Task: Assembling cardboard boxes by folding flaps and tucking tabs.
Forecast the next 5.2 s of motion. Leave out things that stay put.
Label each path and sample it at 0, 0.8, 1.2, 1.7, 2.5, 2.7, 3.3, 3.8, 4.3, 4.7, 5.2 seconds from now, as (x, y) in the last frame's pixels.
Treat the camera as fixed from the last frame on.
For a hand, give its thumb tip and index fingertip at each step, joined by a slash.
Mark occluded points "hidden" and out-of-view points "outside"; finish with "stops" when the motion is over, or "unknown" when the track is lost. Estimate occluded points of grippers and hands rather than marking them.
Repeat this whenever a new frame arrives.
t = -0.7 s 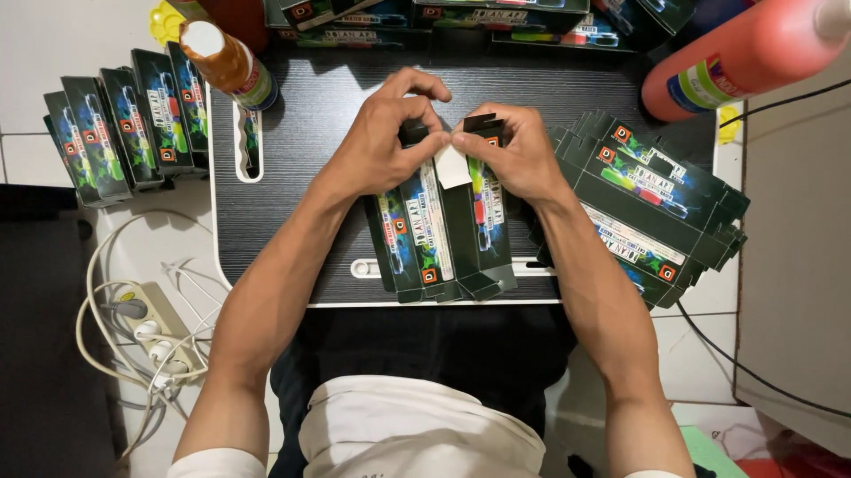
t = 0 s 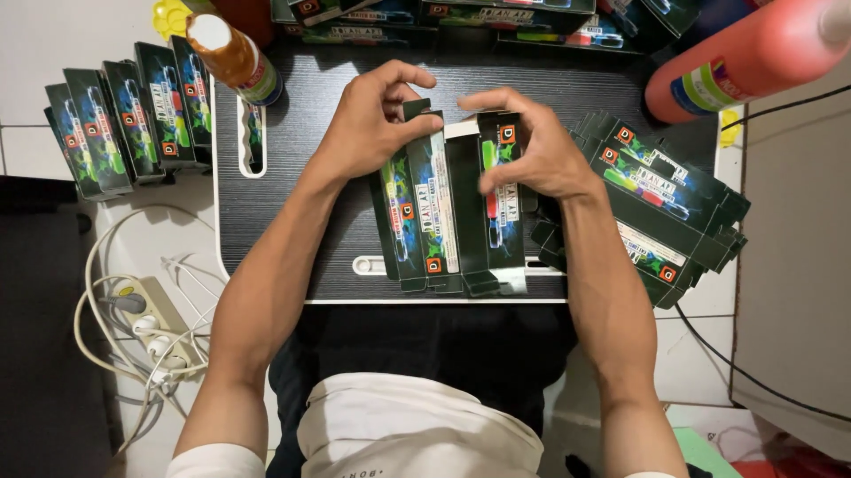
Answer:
dark green printed flat cardboard box blank: (451, 206) (461, 206) (463, 214) (460, 205) (470, 183) (474, 185) (469, 182) (456, 177) (425, 195) (427, 170) (429, 169)
left hand: (438, 131)/(434, 90) (444, 149)/(442, 132) (449, 146)/(445, 151) (441, 144)/(442, 142) (423, 122)/(420, 99) (423, 119)/(422, 110) (427, 112)/(425, 84) (412, 114)/(418, 101) (417, 132)/(441, 103) (432, 145)/(431, 84) (466, 141)/(434, 96)
right hand: (476, 192)/(465, 112) (479, 129)/(490, 132) (472, 138)/(487, 142) (477, 133)/(492, 137) (499, 113)/(506, 111) (503, 111)/(509, 108) (503, 109)/(509, 106) (508, 116)/(510, 114) (472, 153)/(486, 87) (492, 128)/(503, 90) (474, 140)/(476, 117)

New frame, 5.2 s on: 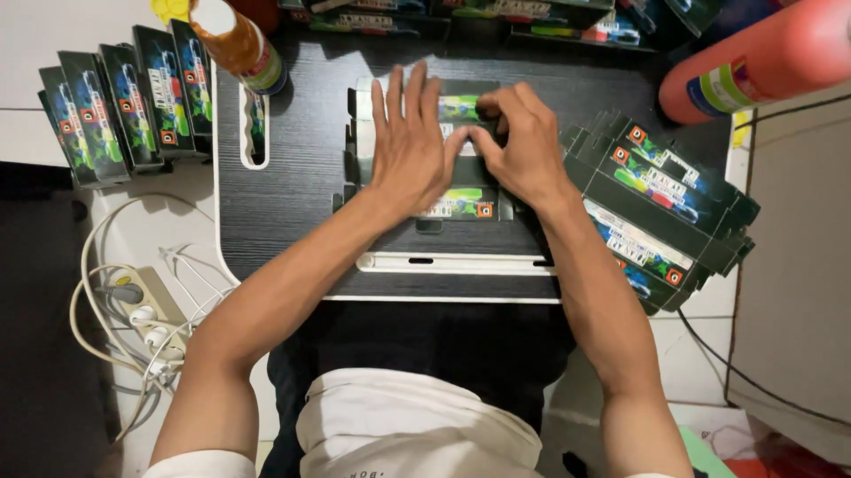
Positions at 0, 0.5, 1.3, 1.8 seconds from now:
dark green printed flat cardboard box blank: (428, 159) (424, 155) (419, 173) (448, 126)
left hand: (466, 131)/(434, 83) (406, 123)/(385, 71) (423, 137)/(409, 117) (402, 89)/(405, 55)
right hand: (475, 130)/(478, 106) (473, 127)/(497, 84) (484, 115)/(498, 82) (498, 115)/(523, 53)

